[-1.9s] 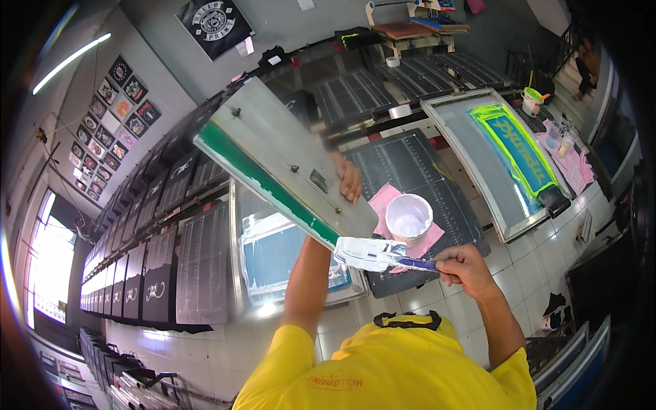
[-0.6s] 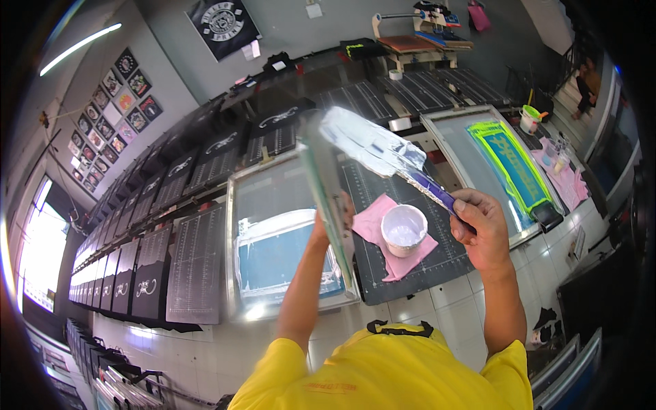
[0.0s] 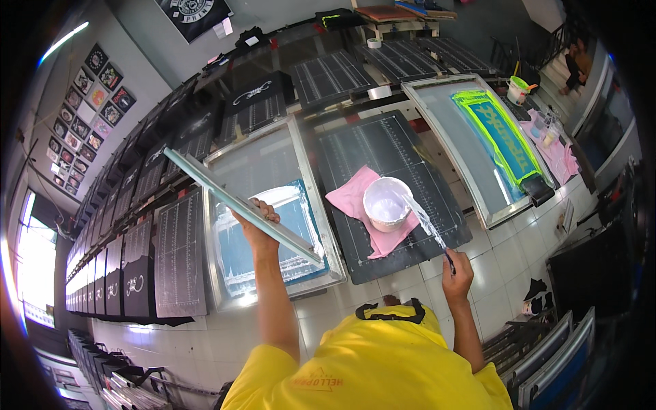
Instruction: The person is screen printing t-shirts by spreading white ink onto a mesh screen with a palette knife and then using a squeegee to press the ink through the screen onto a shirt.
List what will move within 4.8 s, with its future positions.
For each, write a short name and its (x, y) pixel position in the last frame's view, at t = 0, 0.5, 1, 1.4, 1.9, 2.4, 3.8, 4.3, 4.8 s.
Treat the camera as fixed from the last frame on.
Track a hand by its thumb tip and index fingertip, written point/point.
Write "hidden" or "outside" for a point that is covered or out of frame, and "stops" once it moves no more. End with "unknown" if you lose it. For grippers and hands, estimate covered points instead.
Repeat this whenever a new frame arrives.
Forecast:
aluminium squeegee with green blade: (244, 208) (220, 225) (225, 211) (293, 186) (421, 145) (566, 172) hidden hidden hidden
purple-handled palette knife: (429, 228) (430, 236) (448, 242) (482, 263) (520, 276) (542, 316) (598, 300) (603, 295) (599, 303)
left hand: (230, 207)/(257, 204) (224, 221)/(236, 218) (226, 195)/(236, 197) (282, 183)/(312, 189) (409, 147)/(419, 143) (555, 163)/(555, 162) unknown
right hand: (447, 258)/(449, 251) (440, 265)/(443, 259) (449, 267)/(452, 261) (475, 295)/(475, 290) (504, 305)/(504, 301) (521, 342)/(522, 338) (588, 314)/(590, 315) (597, 301)/(596, 304) (594, 305)/(593, 308)

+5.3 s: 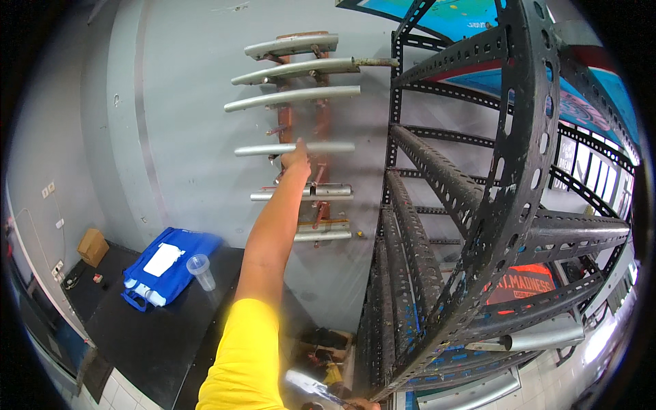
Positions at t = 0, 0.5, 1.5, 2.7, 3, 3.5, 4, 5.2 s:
purple-handled palette knife: (320, 391) (347, 407) hidden hidden hidden hidden hidden hidden
left hand: (300, 136)/(297, 147) (258, 176)/(272, 174) outside unknown
right hand: (347, 407)/(345, 400) outside unknown

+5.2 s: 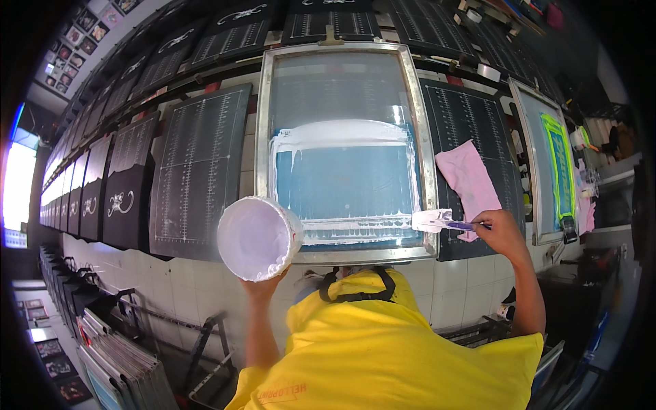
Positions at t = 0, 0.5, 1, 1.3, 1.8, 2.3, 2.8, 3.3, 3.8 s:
purple-handled palette knife: (447, 222) (436, 223) (411, 218) (387, 218) (353, 221) (332, 229) (346, 216) (338, 231) (426, 249)
white plastic ink tub: (258, 239) (239, 225) (218, 227) (215, 228) (213, 226) (216, 216) (262, 184) (278, 176) (254, 179)
left hand: (287, 261)/(253, 240) (271, 255)/(238, 230) (259, 256)/(227, 229) (256, 255)/(224, 228) (253, 250)/(225, 226) (253, 239)/(216, 215) (282, 216)/(245, 182) (295, 208)/(257, 174) (274, 212)/(250, 183)
right hand: (476, 227)/(475, 225) (467, 228)/(467, 226) (444, 222)/(445, 219) (421, 220)/(421, 217) (385, 223)/(387, 219) (375, 236)/(374, 234) (393, 254)/(388, 239) (387, 278)/(378, 269) (441, 290)/(442, 275)

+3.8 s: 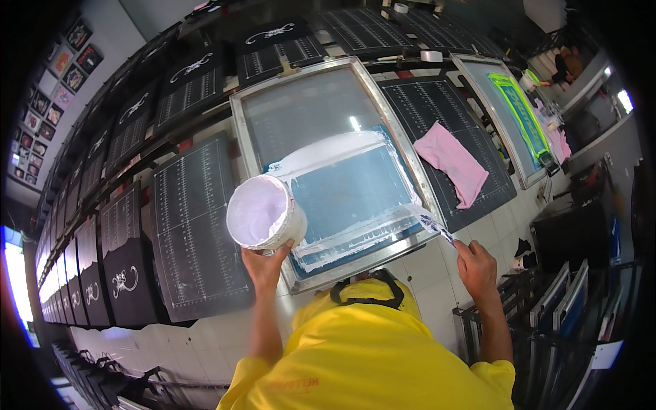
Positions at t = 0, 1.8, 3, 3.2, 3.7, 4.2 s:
purple-handled palette knife: (436, 225) (408, 160) (398, 182) (397, 187) (394, 206) (315, 186)
white plastic ink tub: (265, 214) (250, 225) (336, 153) (328, 159) (278, 168) (209, 232)
left hand: (291, 241)/(257, 222) (280, 247)/(248, 232) (347, 183)/(301, 150) (339, 187)/(292, 157) (305, 198)/(264, 178) (240, 253)/(205, 242)
right hand: (462, 255)/(458, 242) (439, 180)/(434, 175) (444, 211)/(439, 211) (443, 215)/(439, 218) (433, 228)/(430, 226) (348, 199)/(346, 193)

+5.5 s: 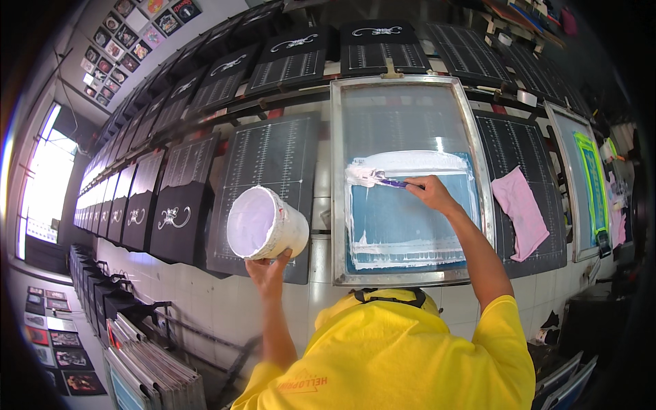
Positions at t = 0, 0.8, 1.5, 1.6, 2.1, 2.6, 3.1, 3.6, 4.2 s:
purple-handled palette knife: (377, 179) (378, 203) (379, 229) (384, 229) (407, 224) (404, 198) (396, 222) (410, 240) (482, 244)
white plastic ink tub: (266, 224) (266, 228) (269, 227) (272, 225) (300, 211) (347, 200) (341, 196) (336, 195) (317, 208)
left hand: (290, 250)/(260, 232) (290, 252)/(258, 235) (293, 252)/(262, 234) (295, 250)/(265, 233) (323, 237)/(289, 218) (362, 231)/(327, 201) (357, 227)/(319, 197) (352, 223)/(320, 199) (337, 240)/(311, 214)
right hand: (408, 189)/(405, 182) (412, 207)/(406, 201) (415, 227)/(410, 222) (418, 228)/(413, 224) (448, 224)/(442, 222) (457, 217)/(450, 207) (451, 249)/(439, 239) (464, 267)/(452, 256) (512, 260)/(513, 258)

